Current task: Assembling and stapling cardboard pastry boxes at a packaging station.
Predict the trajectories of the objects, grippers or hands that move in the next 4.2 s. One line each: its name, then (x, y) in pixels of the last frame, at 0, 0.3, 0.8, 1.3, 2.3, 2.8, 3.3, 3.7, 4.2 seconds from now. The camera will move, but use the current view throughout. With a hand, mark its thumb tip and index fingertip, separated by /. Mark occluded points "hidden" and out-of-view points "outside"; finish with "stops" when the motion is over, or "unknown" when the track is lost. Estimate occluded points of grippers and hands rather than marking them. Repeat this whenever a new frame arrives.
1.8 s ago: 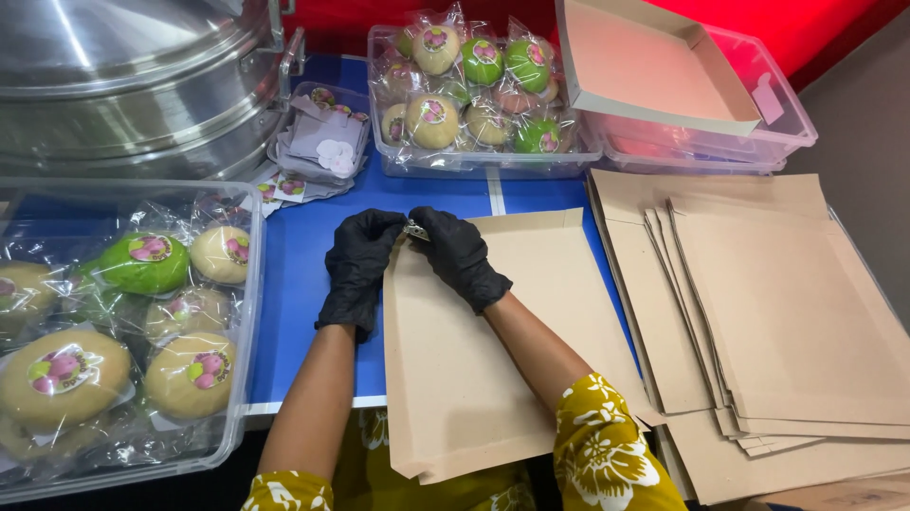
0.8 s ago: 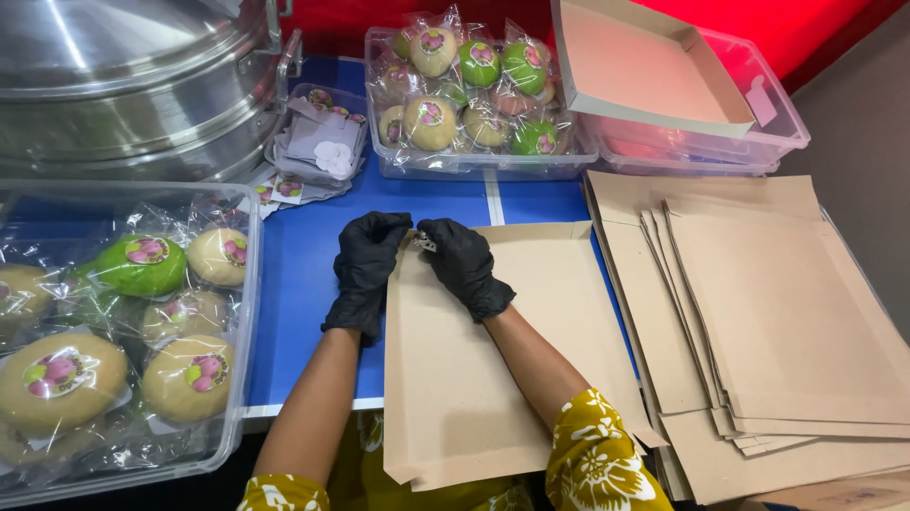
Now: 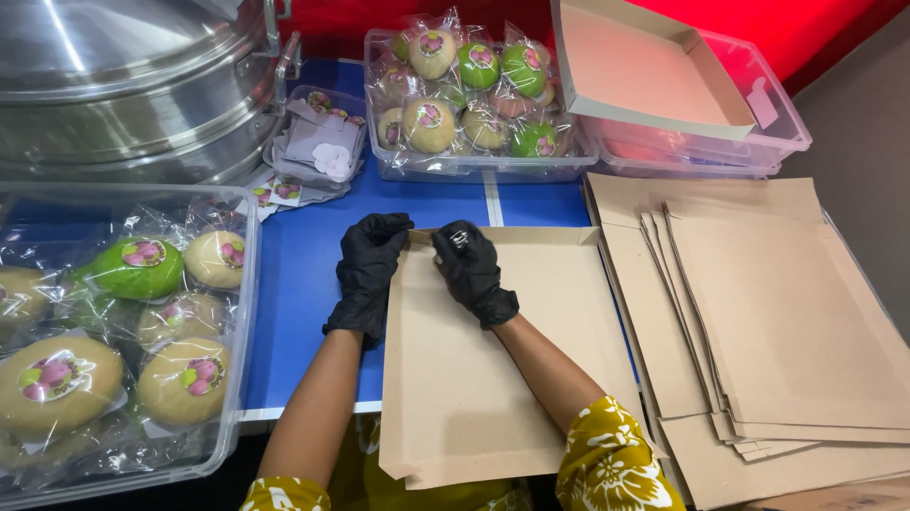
brown cardboard pastry box: (505, 351) (505, 351) (503, 352) (506, 350) (505, 353) (507, 353) (513, 354) (499, 355) (482, 370)
small metal stapler: (458, 240) (441, 250) (458, 222) (444, 223) (433, 221) (428, 220) (435, 214) (562, 166) (536, 203)
left hand: (406, 231)/(403, 219) (408, 231)/(406, 219) (406, 232)/(409, 222) (405, 233)/(408, 223) (417, 238)/(418, 190) (416, 239)/(418, 211) (383, 217)/(380, 194) (415, 248)/(423, 223) (426, 266)/(413, 257)
right hand: (434, 240)/(438, 245) (421, 276)/(428, 247) (435, 234)/(445, 207) (424, 233)/(427, 209) (414, 232)/(418, 215) (412, 233)/(416, 229) (407, 223)/(416, 220) (553, 156)/(554, 163) (511, 232)/(524, 222)

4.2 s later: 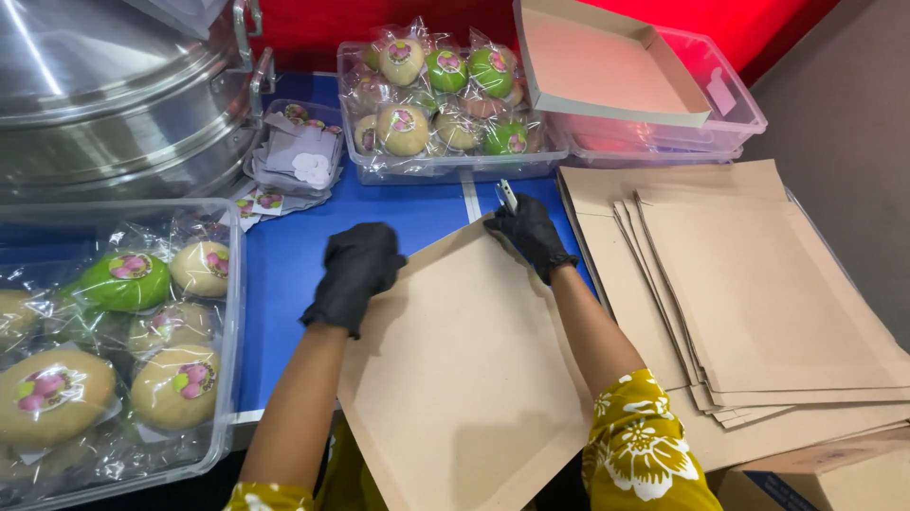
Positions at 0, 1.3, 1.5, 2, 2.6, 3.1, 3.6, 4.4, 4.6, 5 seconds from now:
brown cardboard pastry box: (466, 362) (453, 367) (452, 367) (454, 363) (439, 372) stops
small metal stapler: (508, 197) (528, 187) (488, 208) (491, 203) (498, 204) (485, 217) stops
left hand: (405, 265)/(392, 257) (453, 234)/(452, 236) (454, 235)/(451, 236) (453, 227)/(453, 222) (465, 235)/(466, 228) (464, 229)/(458, 229) (456, 238)/(457, 221) (453, 245)/(455, 222) (472, 240)/(458, 186) (472, 236)/(468, 189)
right hand: (486, 227)/(498, 216) (491, 199)/(504, 192) (472, 229)/(481, 217) (473, 212)/(483, 206) (492, 193)/(483, 197) (471, 234)/(465, 205) (466, 235)/(462, 212) stops

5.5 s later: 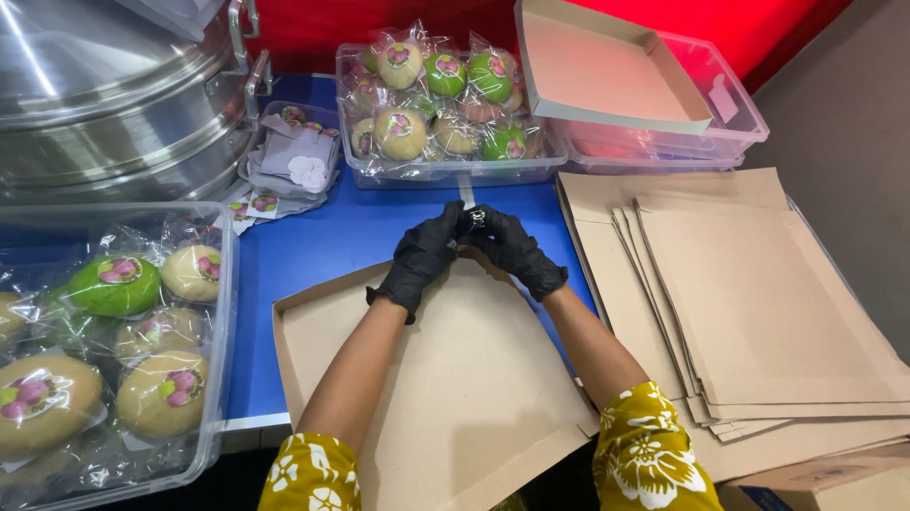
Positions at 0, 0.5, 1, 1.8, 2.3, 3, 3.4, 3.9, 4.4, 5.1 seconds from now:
brown cardboard pastry box: (432, 376) (469, 337) (462, 349) (433, 378) (450, 354) (482, 343) (489, 337) stops
small metal stapler: (475, 220) (567, 188) (522, 233) (453, 239) (424, 232) (405, 237) (464, 228) (444, 241) (424, 221) (416, 218)
left hand: (462, 251)/(462, 205) (404, 216)/(423, 178) (432, 223)/(431, 204) (431, 233)/(435, 229) (390, 220)/(383, 213) (386, 239)/(383, 231) (387, 235)/(386, 230) (388, 235)/(388, 232) (388, 238)/(389, 232) (411, 242)/(403, 213)
right hand: (457, 240)/(458, 225) (552, 184)/(558, 172) (508, 252)/(516, 236) (445, 254)/(451, 233) (421, 242)/(420, 226) (394, 252)/(400, 229) (437, 209)/(435, 223) (420, 257)/(427, 235) (404, 237)/(402, 217) (399, 237)/(402, 230)

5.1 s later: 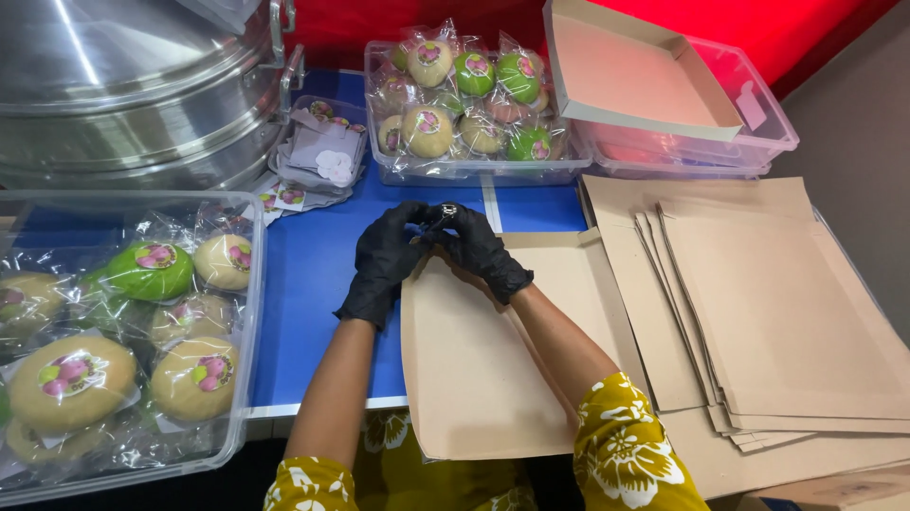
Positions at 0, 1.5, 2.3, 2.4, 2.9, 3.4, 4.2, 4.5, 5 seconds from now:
brown cardboard pastry box: (516, 341) (396, 361) (427, 379) (443, 379) (467, 377) (457, 382) (456, 371) (456, 366) (455, 348)
small metal stapler: (442, 214) (482, 229) (458, 273) (463, 280) (449, 270) (433, 290) (556, 231) (532, 258) (545, 260)
left hand: (435, 239)/(429, 209) (457, 244)/(473, 225) (447, 265)/(440, 264) (454, 269)/(445, 272) (397, 268)/(403, 260) (429, 274)/(427, 261) (356, 240)/(350, 209) (369, 275)/(349, 236) (355, 269)/(340, 244)
right hand: (424, 233)/(427, 226) (478, 247)/(480, 224) (447, 271)/(461, 251) (450, 275)/(461, 258) (455, 278)/(462, 263) (434, 290)/(449, 276) (538, 246)/(541, 228) (521, 274)/(529, 247) (538, 273)/(547, 258)

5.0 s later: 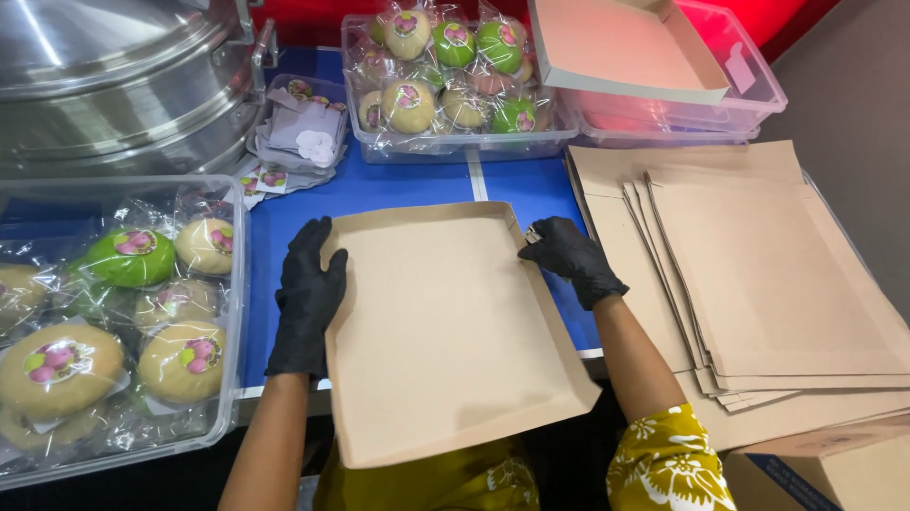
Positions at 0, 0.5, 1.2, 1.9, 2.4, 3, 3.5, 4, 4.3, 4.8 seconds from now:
brown cardboard pastry box: (445, 326) (485, 329) (474, 319) (487, 303) (490, 323) (463, 329) (427, 349) (428, 348) (425, 349) (414, 360)
small metal stapler: (533, 236) (406, 273) (402, 290) (426, 255) (458, 233) (466, 233) (499, 203) (495, 211) (494, 216) (525, 223)
left hand: (342, 251)/(325, 226) (379, 250)/(382, 232) (380, 234)/(368, 200) (387, 221)/(379, 191) (363, 265)/(359, 248) (408, 244)/(413, 230) (430, 229)/(436, 219) (453, 217)/(457, 211) (463, 221)/(462, 217) (468, 230)/(466, 226)
right hand: (526, 249)/(535, 234) (418, 280)/(403, 264) (407, 296)/(384, 278) (441, 259)/(418, 224) (457, 249)/(452, 224) (473, 243)/(455, 219) (490, 213)/(486, 204) (480, 213)/(474, 202) (483, 221)/(474, 211) (536, 191)/(516, 187)

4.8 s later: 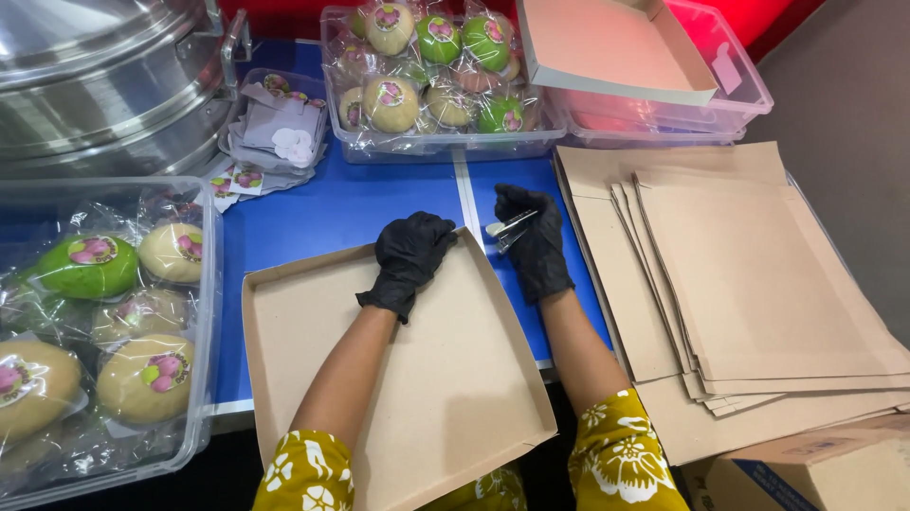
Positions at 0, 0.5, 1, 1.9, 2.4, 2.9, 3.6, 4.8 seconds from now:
small metal stapler: (512, 227) (510, 215) (490, 207) (481, 211) (472, 209) stops
right hand: (523, 195)/(502, 190) (532, 186)/(517, 199) (504, 196)/(489, 185) (466, 222)/(469, 195) (453, 228)/(450, 203) (451, 229)/(451, 206) (452, 225)/(453, 205) (452, 230)/(456, 221)

